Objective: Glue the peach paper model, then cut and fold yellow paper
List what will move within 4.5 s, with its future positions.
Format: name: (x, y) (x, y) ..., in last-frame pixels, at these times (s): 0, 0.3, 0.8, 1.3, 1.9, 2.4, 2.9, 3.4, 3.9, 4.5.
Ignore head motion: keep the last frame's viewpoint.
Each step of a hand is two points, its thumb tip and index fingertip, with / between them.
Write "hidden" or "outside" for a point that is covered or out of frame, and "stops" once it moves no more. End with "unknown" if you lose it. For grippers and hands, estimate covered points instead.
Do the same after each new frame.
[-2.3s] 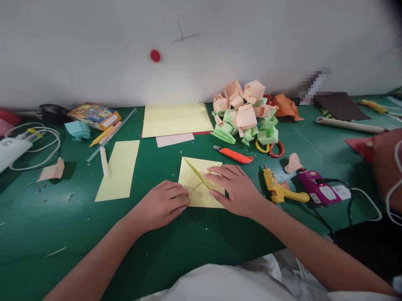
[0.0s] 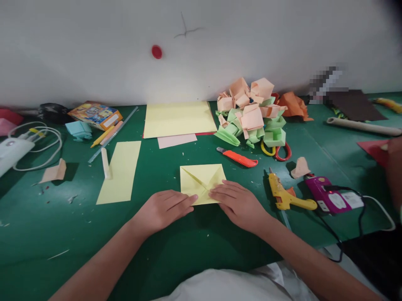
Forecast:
folded yellow paper square: (203, 186) (204, 185) (204, 182) (206, 184) (207, 184) (208, 186) (208, 185) (197, 177) stops
left hand: (188, 208)/(198, 199) (187, 198)/(194, 187) (185, 188)/(191, 177) (188, 193)/(188, 174) (190, 197)/(202, 191) (194, 200)/(203, 195) (195, 200)/(203, 194) (186, 193)/(195, 186) (186, 194)/(194, 186) (183, 194)/(191, 185)
right hand: (221, 200)/(208, 198) (219, 194)/(212, 186) (223, 183)/(220, 167) (226, 188)/(225, 187) (228, 186)/(228, 189) (230, 188)/(224, 186) (231, 187)/(225, 188) (218, 192)/(213, 180) (223, 188)/(213, 181) (224, 188)/(213, 182)

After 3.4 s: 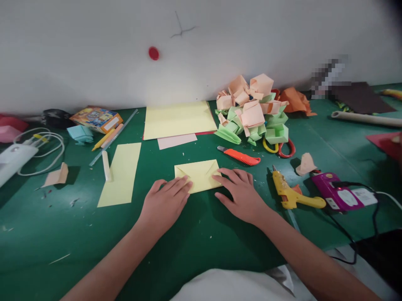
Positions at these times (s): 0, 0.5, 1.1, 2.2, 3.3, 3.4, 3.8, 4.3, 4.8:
left hand: (186, 194)/(195, 186) (186, 194)/(195, 186) (184, 194)/(192, 185) (197, 215)/(195, 184) stops
right hand: (219, 192)/(214, 179) (224, 187)/(214, 181) (226, 187)/(214, 181) (218, 196)/(214, 179) (214, 204)/(203, 190) (220, 203)/(207, 190) (236, 199)/(221, 187) (239, 197)/(225, 188) (234, 189)/(225, 180)

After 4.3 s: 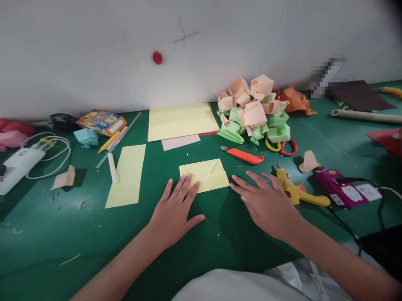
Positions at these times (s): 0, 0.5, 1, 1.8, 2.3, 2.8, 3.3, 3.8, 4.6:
folded yellow paper square: (203, 175) (204, 176) (201, 175) (202, 175) (202, 175) (201, 176) (202, 178) (201, 185) (201, 187)
left hand: (203, 213)/(200, 183) (203, 214)/(200, 184) (208, 209)/(206, 185) (181, 206)/(186, 190) (179, 195)/(180, 194) (185, 179)/(192, 157) (187, 175)/(194, 159) (183, 179)/(189, 180) (193, 196)/(194, 185)
right hand: (245, 195)/(231, 186) (240, 187)/(230, 179) (226, 195)/(214, 186) (229, 196)/(215, 185) (227, 190)/(216, 186) (210, 171)/(212, 172) (212, 167)/(203, 161) (219, 176)/(209, 176) (220, 197)/(208, 189)

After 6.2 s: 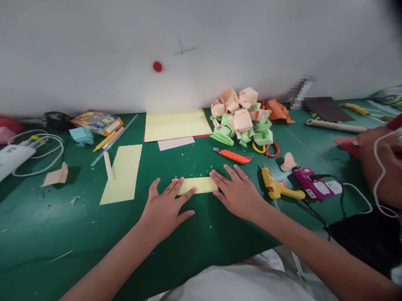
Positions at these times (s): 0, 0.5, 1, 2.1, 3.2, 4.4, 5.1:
folded yellow paper square: (196, 186) (192, 182) (194, 176) (194, 176) (179, 174) (177, 168) (178, 165)
left hand: (191, 208)/(195, 190) (194, 202)/(194, 188) (188, 187)/(197, 180) (184, 182)/(188, 173) (160, 176)/(171, 167) (164, 174)/(155, 153) (159, 173)/(159, 154)
right hand: (213, 190)/(210, 174) (197, 159)/(200, 170) (197, 151)/(194, 159) (198, 153)/(195, 159) (193, 157)/(190, 161) (191, 163)/(191, 164) (192, 158)/(194, 162)

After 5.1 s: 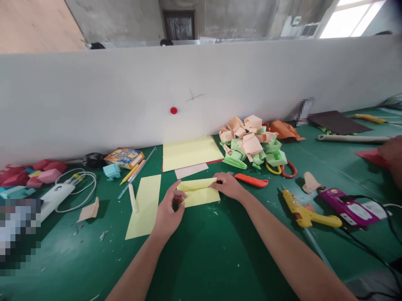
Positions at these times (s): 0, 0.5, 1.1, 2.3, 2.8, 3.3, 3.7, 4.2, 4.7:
folded yellow paper square: (198, 192) (196, 194) (198, 196) (191, 194) (193, 197) (193, 197) (195, 197) (199, 205) (203, 210)
left hand: (182, 201)/(180, 182) (182, 206)/(192, 205) (188, 210)/(196, 209) (178, 208)/(189, 199) (202, 220)/(196, 199) (204, 220)/(203, 203) (197, 219)/(203, 209) (188, 209)/(193, 211) (189, 208)/(186, 204)
right hand: (211, 184)/(212, 187) (210, 183)/(213, 186) (211, 184)/(206, 180) (212, 185)/(204, 181) (215, 189)/(204, 192) (211, 198)/(200, 193) (211, 214)/(199, 196) (215, 209)/(217, 215) (222, 210)/(229, 212)

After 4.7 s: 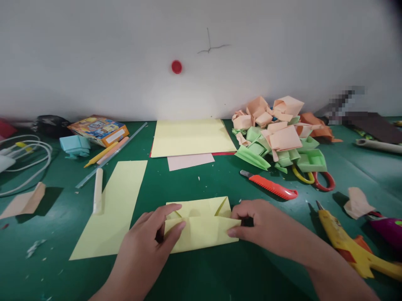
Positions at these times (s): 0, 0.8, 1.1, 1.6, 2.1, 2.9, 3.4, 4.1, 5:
folded yellow paper square: (200, 223) (201, 205) (203, 208) (200, 204) (202, 198) (202, 199) (202, 201) (206, 203) (207, 204)
left hand: (179, 219)/(175, 209) (174, 228)/(182, 222) (179, 231)/(190, 221) (177, 215)/(174, 205) (175, 219)/(184, 208) (174, 231)/(198, 219) (179, 231)/(199, 221) (181, 229)/(196, 215) (184, 223)/(196, 209)
right hand: (229, 228)/(239, 232) (239, 220)/(225, 220) (234, 219)/(224, 220) (227, 204)/(226, 209) (235, 197)/(220, 198) (228, 207)/(216, 204) (227, 219)/(205, 214) (228, 223)/(209, 216) (235, 226)/(220, 211)

